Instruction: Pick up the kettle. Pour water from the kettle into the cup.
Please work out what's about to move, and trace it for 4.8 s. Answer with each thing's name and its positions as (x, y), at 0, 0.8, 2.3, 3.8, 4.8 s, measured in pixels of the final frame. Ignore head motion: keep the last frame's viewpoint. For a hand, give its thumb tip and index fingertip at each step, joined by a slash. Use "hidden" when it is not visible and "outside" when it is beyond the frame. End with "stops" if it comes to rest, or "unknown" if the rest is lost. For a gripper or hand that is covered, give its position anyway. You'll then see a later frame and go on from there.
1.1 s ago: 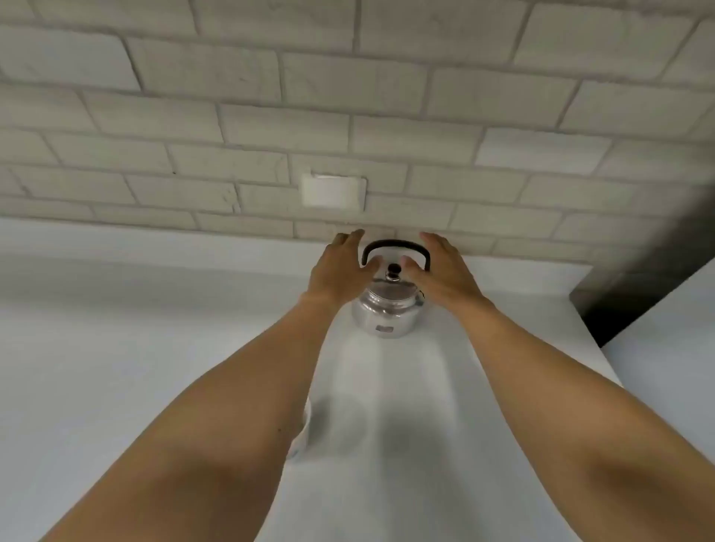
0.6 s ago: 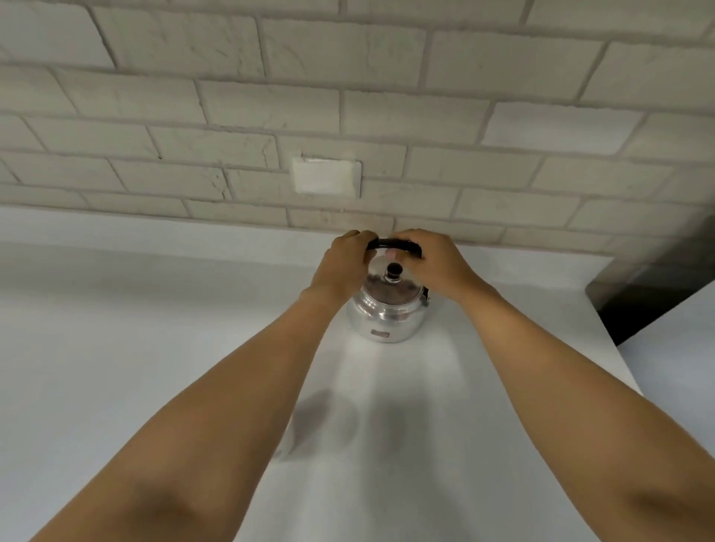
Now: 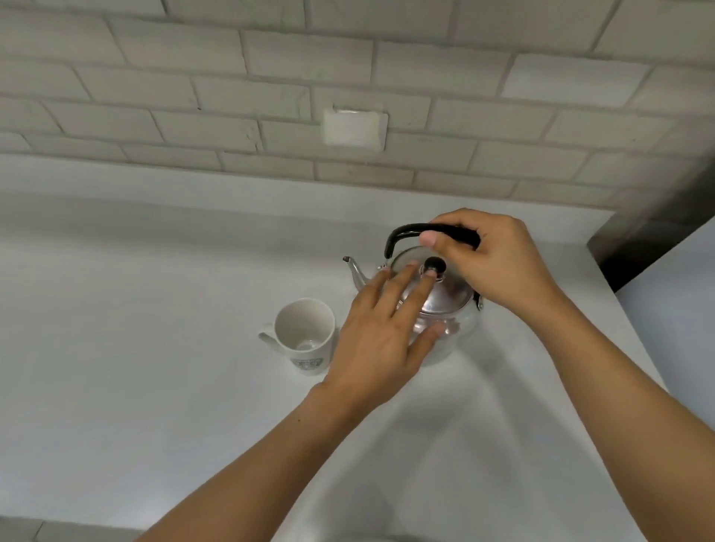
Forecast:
silver kettle with black handle: (431, 302) (416, 336) (419, 326) (425, 312) (412, 314)
left hand: (434, 322)/(422, 277) (421, 341)/(385, 285) (404, 324)/(370, 277) (396, 314)/(368, 271) (388, 317)/(361, 272)
right hand: (426, 233)/(425, 229) (371, 267)/(368, 253) (304, 271)/(304, 247) (296, 259)/(294, 238) (290, 264)/(304, 251)

